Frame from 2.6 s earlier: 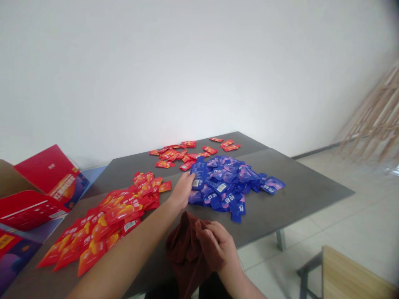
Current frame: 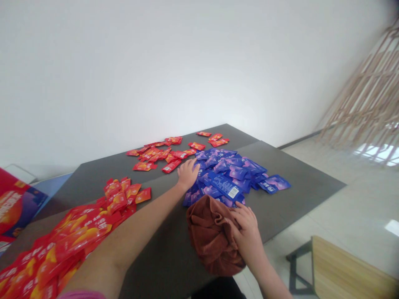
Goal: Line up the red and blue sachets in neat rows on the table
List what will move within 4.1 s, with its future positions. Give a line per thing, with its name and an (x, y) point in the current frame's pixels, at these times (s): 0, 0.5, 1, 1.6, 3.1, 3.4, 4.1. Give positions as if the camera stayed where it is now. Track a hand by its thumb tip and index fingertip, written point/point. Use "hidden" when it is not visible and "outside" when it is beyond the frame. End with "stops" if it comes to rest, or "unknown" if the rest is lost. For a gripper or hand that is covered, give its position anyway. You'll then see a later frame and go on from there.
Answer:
brown cloth: (213, 234) (209, 234) (211, 237) (210, 244) (186, 241) (178, 253) (162, 276)
red sachet: (171, 166) (171, 166) (171, 166) (173, 164) (136, 274) (99, 246) hidden
left hand: (198, 165)/(197, 159) (213, 155)/(212, 152) (224, 160)/(225, 155) (172, 159)/(170, 153) outside/(155, 288) (93, 258)/(108, 259) (125, 218)/(124, 200)
right hand: (226, 219)/(224, 216) (224, 222)/(221, 218) (226, 221)/(222, 219) (226, 232)/(222, 229) (179, 226)/(174, 220) unknown

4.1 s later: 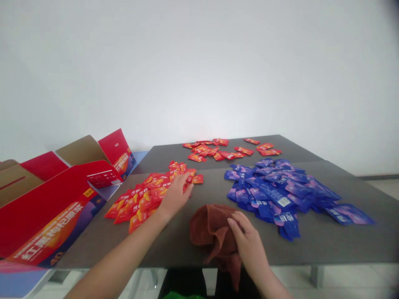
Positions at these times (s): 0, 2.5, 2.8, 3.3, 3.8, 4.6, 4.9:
brown cloth: (216, 235) (220, 209) (220, 212) (214, 216) (218, 234) (215, 226) (210, 256)
red sachet: hidden (213, 163) (206, 163) (204, 166) (195, 188) (201, 209) (170, 179)
left hand: (191, 187)/(190, 175) (212, 211)/(212, 191) (213, 207)/(210, 188) (203, 190)/(202, 182) (185, 185)/(193, 183) (188, 198)/(193, 197) (171, 177)/(176, 182)
right hand: (229, 218)/(225, 216) (206, 155)/(209, 154) (203, 168)/(203, 163) (207, 159)/(204, 167) (218, 223)/(209, 212) (219, 219)/(215, 203) (216, 239)/(209, 225)

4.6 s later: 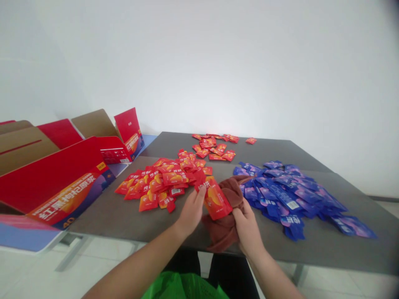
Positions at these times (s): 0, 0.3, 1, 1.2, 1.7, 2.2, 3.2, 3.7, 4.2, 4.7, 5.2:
brown cloth: (227, 216) (220, 242) (226, 225) (229, 221) (224, 213) (228, 214) (232, 195) (233, 195) (227, 205) (224, 205) (232, 205)
red sachet: (215, 199) (184, 166) hidden hidden hidden hidden hidden hidden hidden hidden hidden
red sachet: (229, 155) (229, 155) (229, 155) (229, 155) (229, 155) (217, 152) (210, 178) (217, 183) (213, 179) (208, 177) (201, 182)
red sachet: (216, 158) (216, 158) (216, 158) (216, 158) (216, 158) (213, 159) (205, 205) (205, 213) stops
left hand: (204, 186)/(208, 186) (185, 163)/(188, 169) (227, 209)/(232, 191) (224, 204)/(229, 189) (218, 197)/(224, 185) (198, 170)/(210, 174) (212, 184)/(213, 180) (216, 187)/(217, 185) (213, 181)/(212, 179) (209, 176)/(211, 180) (196, 184)/(192, 182)
right hand: (230, 210)/(227, 195) (226, 228)/(220, 214) (230, 182)/(232, 187) (229, 164)/(232, 164) (221, 165)/(222, 160) (230, 162)/(223, 158) (235, 191)/(235, 179) (239, 174)/(235, 172) (228, 184)/(230, 178) (222, 192)/(217, 186) (239, 192)/(236, 187)

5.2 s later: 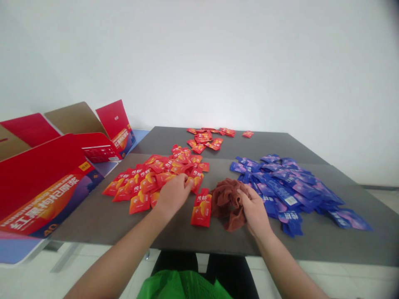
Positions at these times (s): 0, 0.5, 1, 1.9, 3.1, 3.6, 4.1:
brown cloth: (228, 203) (226, 205) (228, 206) (225, 223) (223, 217) (228, 206) (225, 211)
red sachet: (201, 210) (207, 208) (209, 214) (209, 205) (191, 182) stops
red sachet: hidden hidden hidden hidden (211, 146) (214, 150) (226, 149)
left hand: (190, 182)/(186, 179) (212, 216)/(199, 194) (201, 213)/(202, 202) (203, 194)/(204, 197) (215, 212)/(223, 195) (218, 217)/(225, 196) (216, 211)/(223, 194)
right hand: (236, 190)/(233, 184) (230, 194)/(227, 189) (235, 197)/(231, 189) (218, 217)/(214, 214) (217, 143)/(220, 141) (212, 144)/(215, 143) (218, 140)/(219, 141)

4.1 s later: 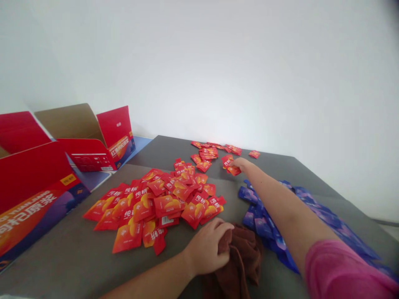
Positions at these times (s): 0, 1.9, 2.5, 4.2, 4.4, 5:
brown cloth: (238, 257) (221, 261) (257, 255) (232, 282) (222, 261) (237, 233)
red sachet: (228, 162) (200, 196) (206, 215) hidden (173, 182) hidden
red sachet: (234, 169) (208, 219) (208, 231) (213, 231) (213, 224) (225, 235)
left hand: (225, 254)/(235, 231) (199, 200)/(199, 201) (202, 202)/(206, 201) unknown
right hand: (226, 159)/(227, 160) (228, 266)/(220, 268) (266, 249)/(264, 235) (226, 241)/(222, 242) (220, 232)/(220, 233) (237, 277)/(222, 253)

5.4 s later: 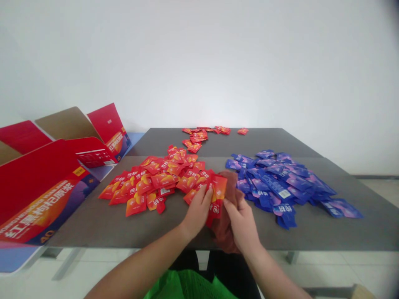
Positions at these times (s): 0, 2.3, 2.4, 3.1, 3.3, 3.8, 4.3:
brown cloth: (227, 213) (230, 215) (227, 215) (238, 197) (238, 198) (212, 193) (219, 200)
small bunch of red sachets: (194, 148) (187, 136) (191, 143) (219, 178) (215, 181) (200, 189) (213, 184)
left hand: (210, 187)/(209, 184) (189, 132)/(188, 133) (192, 137)/(191, 139) (220, 186)/(219, 180) (207, 179)/(213, 180) (208, 183)/(215, 185) (210, 182)/(220, 183)
right hand: (227, 202)/(224, 190) (239, 216)/(238, 204) (238, 215)/(237, 203) (244, 182)/(244, 176) (255, 187)/(256, 177) (219, 209)/(209, 207) (218, 199)/(222, 189)

